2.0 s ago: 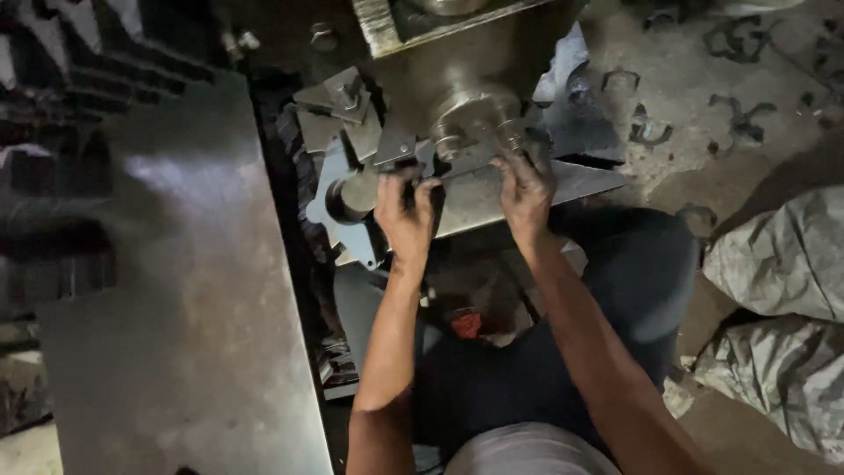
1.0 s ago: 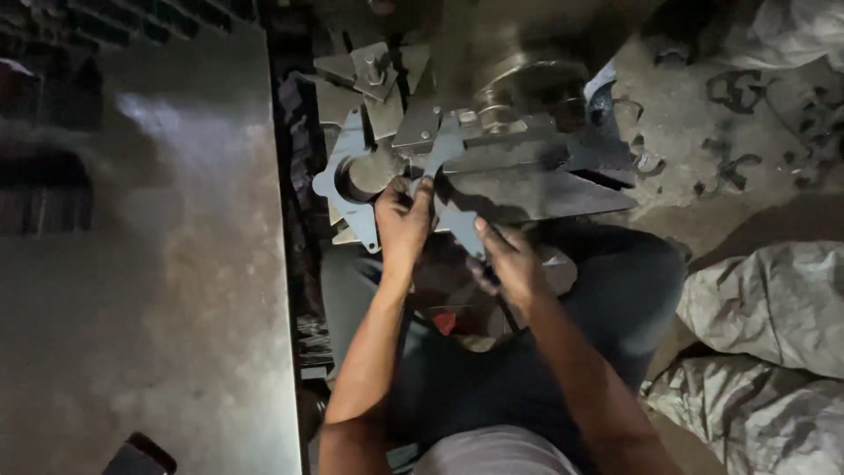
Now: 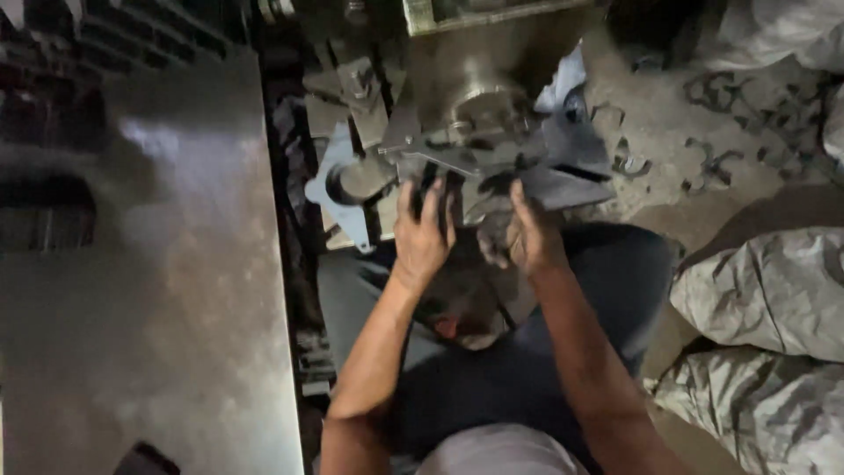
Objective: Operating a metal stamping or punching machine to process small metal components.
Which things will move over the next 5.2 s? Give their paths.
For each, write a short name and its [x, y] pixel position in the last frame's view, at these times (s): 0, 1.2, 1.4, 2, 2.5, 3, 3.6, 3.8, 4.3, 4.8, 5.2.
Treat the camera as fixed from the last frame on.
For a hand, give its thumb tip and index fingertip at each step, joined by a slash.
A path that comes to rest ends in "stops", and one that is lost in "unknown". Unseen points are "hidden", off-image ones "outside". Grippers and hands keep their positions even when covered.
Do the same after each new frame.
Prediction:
gray notched metal plate: [442, 162] [521, 141] [526, 142] [530, 137] [518, 130] [474, 116] [477, 124] [478, 126] [478, 134] [655, 144] hidden
gray notched metal plate: [322, 189] [322, 189] [322, 189] [322, 189] [322, 189] [322, 189] [322, 189] [322, 189] [322, 189] [326, 195] [336, 177]
left hand: [444, 200]/[432, 186] [464, 192]/[469, 173] [460, 193]/[465, 180] [460, 193]/[454, 193] [482, 190]/[500, 167] [453, 161]/[437, 135] [434, 169]/[432, 161] [435, 165]/[436, 159] [396, 165]/[370, 142] [321, 188]/[304, 203] [311, 168]/[287, 166]
right hand: [518, 182]/[480, 202] [484, 200]/[484, 180] [487, 200]/[480, 188] [499, 192]/[487, 176] [506, 175]/[538, 146] [502, 172]/[516, 141] [519, 161]/[515, 142] [529, 159]/[519, 138] [500, 162]/[518, 144] [633, 154]/[634, 162] [484, 178]/[490, 198]

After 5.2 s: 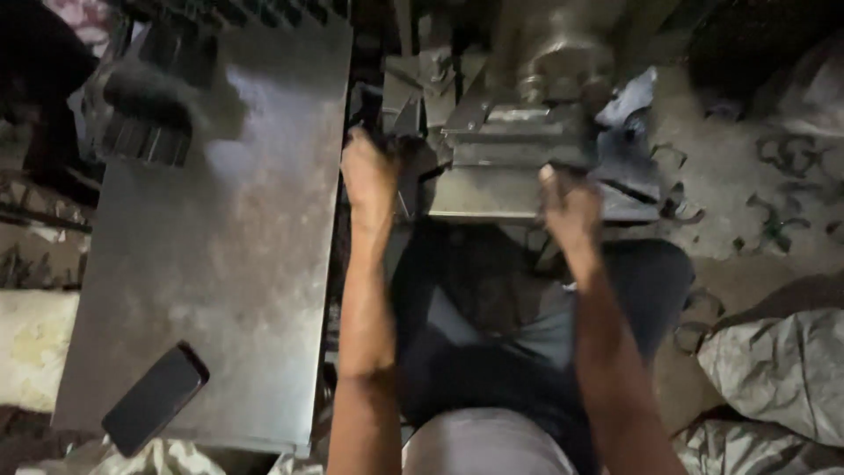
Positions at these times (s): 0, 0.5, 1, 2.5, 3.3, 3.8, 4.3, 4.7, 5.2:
gray notched metal plate: [402, 156] [461, 187] [460, 165] [524, 145] [507, 146] [505, 142] [509, 148] [480, 149] [467, 137]
left hand: [381, 144]/[361, 140] [462, 180]/[458, 189] [458, 193]/[459, 199] [463, 195]/[468, 189] [455, 202]/[460, 199] [452, 207]/[458, 203] [454, 206]/[454, 199] [470, 170]/[490, 146] [430, 174]/[422, 158]
right hand: [544, 175]/[548, 196] [498, 213]/[484, 232] [489, 187]/[486, 213] [494, 191]/[493, 171] [470, 203]/[465, 182] [472, 199]/[473, 179] [486, 199]/[495, 161] [489, 185]/[501, 168] [501, 175]/[504, 159]

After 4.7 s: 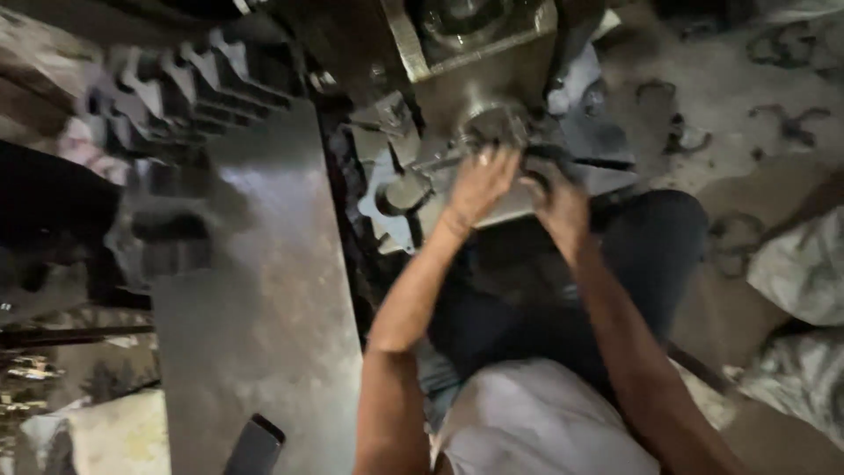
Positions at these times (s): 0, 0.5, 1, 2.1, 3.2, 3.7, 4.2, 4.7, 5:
gray notched metal plate: [508, 148] [493, 141] [496, 140] [657, 125] hidden hidden hidden hidden hidden
gray notched metal plate: [371, 203] [371, 203] [371, 203] [385, 186] [440, 184] [457, 161] [525, 136] [528, 129] [523, 124]
left hand: [503, 170]/[516, 142] [466, 184]/[455, 171] [465, 179]/[465, 174] [370, 176]/[369, 189] [458, 219]/[444, 204] [430, 170]/[424, 162] [482, 177]/[487, 168] [486, 198]/[484, 196] [493, 200]/[485, 199]
right hand: [525, 179]/[532, 160] [534, 167]/[532, 151] [538, 158]/[528, 143] [643, 169]/[637, 175] [485, 188]/[481, 206] [525, 192]/[517, 191] [502, 185]/[493, 173] [500, 180]/[491, 157] [500, 169]/[502, 140]

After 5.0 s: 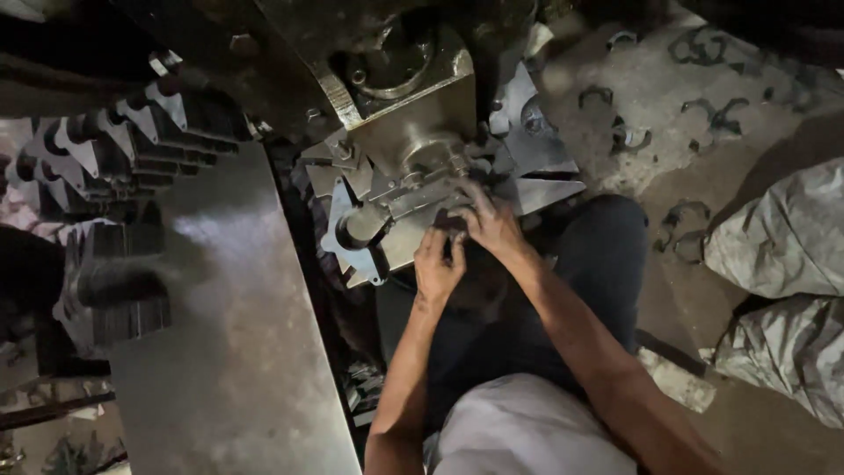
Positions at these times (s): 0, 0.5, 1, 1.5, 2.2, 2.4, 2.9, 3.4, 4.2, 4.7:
gray notched metal plate: [477, 164] [467, 166] [447, 168] [445, 177] [455, 183] [616, 123] hidden hidden hidden hidden
gray notched metal plate: [332, 239] [332, 239] [332, 239] [332, 239] [356, 244] [354, 242] [403, 236] [399, 230] [409, 210] [473, 168]
left hand: [458, 234]/[451, 234] [452, 194]/[454, 174] [424, 212]/[420, 208] [426, 217]/[421, 215] [340, 244]/[339, 248] [327, 242]/[314, 241] [419, 229]/[418, 243] [428, 254]/[432, 257] [408, 213]/[396, 198] [438, 224]/[442, 214]
right hand: [461, 205]/[459, 177] [477, 192]/[487, 170] [489, 192]/[477, 172] [491, 196]/[481, 180] [512, 188]/[517, 174] [600, 135]/[602, 155] [447, 250]/[443, 265] [449, 241]/[448, 254] [484, 204]/[485, 213] [458, 216]/[449, 207]

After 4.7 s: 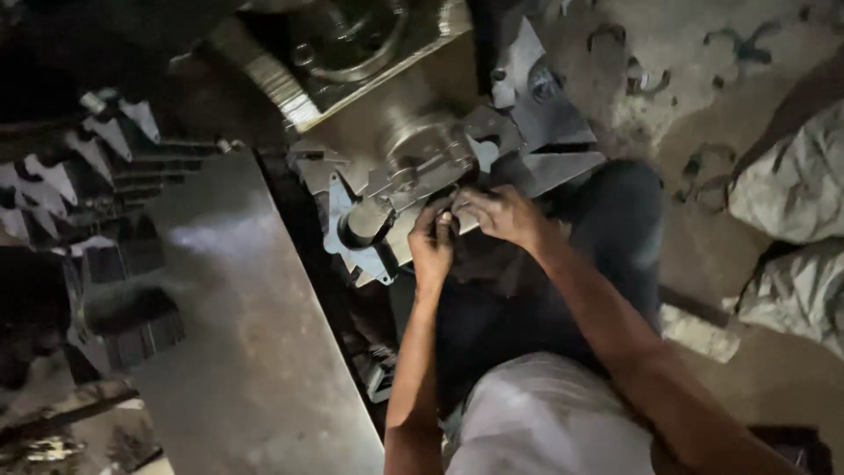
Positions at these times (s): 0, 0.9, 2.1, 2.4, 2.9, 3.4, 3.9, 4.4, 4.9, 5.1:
gray notched metal plate: [483, 152] [441, 156] [435, 169] [588, 97] hidden hidden hidden hidden hidden hidden
gray notched metal plate: [335, 237] [335, 237] [341, 233] [340, 235] [335, 239] [342, 229] [401, 228] [386, 206] [381, 201] [403, 194]
left hand: [449, 213]/[451, 201] [438, 187]/[423, 173] [335, 233]/[314, 238] [317, 236]/[315, 244] [336, 232]/[327, 248] [315, 237]/[317, 242] [404, 225]/[402, 231] [397, 225]/[397, 223] [413, 237]/[403, 227] [411, 239]/[388, 227]
right hand: [469, 202]/[459, 194] [477, 185]/[487, 158] [475, 172]/[483, 155] [559, 118]/[560, 107] [455, 237]/[452, 245] [460, 244]/[458, 251] [447, 245]/[439, 256] [426, 217]/[435, 235] [421, 208]/[425, 227] [467, 202]/[474, 226]

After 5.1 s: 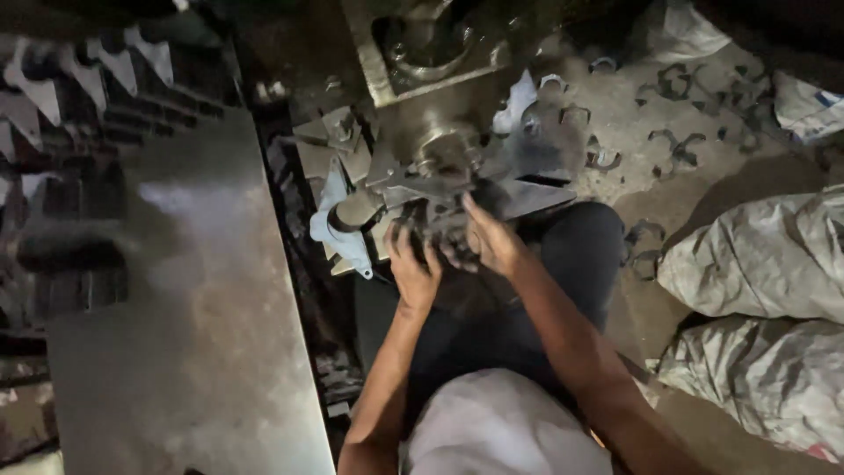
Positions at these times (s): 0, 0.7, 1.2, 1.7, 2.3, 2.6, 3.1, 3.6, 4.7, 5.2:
gray notched metal plate: [425, 189] [427, 181] [481, 151] [476, 151] [479, 136] [494, 140] [455, 157] [463, 155] hidden hidden
gray notched metal plate: [324, 224] [324, 224] [324, 224] [324, 224] [324, 224] [324, 224] [324, 224] [324, 224] [410, 221] [410, 211]
left hand: [424, 233]/[405, 217] [416, 190]/[416, 190] [443, 205]/[448, 200] [447, 214]/[446, 202] [454, 212]/[446, 209] [467, 196]/[482, 170] [450, 192]/[423, 168] [429, 199]/[435, 196] [406, 215]/[394, 212] [405, 214]/[411, 229]
right hand: [480, 210]/[482, 234] [464, 222]/[453, 221] [458, 222]/[447, 200] [458, 213]/[454, 189] [457, 193]/[450, 175] [501, 172]/[500, 162] [483, 195]/[491, 171] [504, 180]/[497, 163] [530, 232]/[509, 226] [444, 227]/[444, 243]

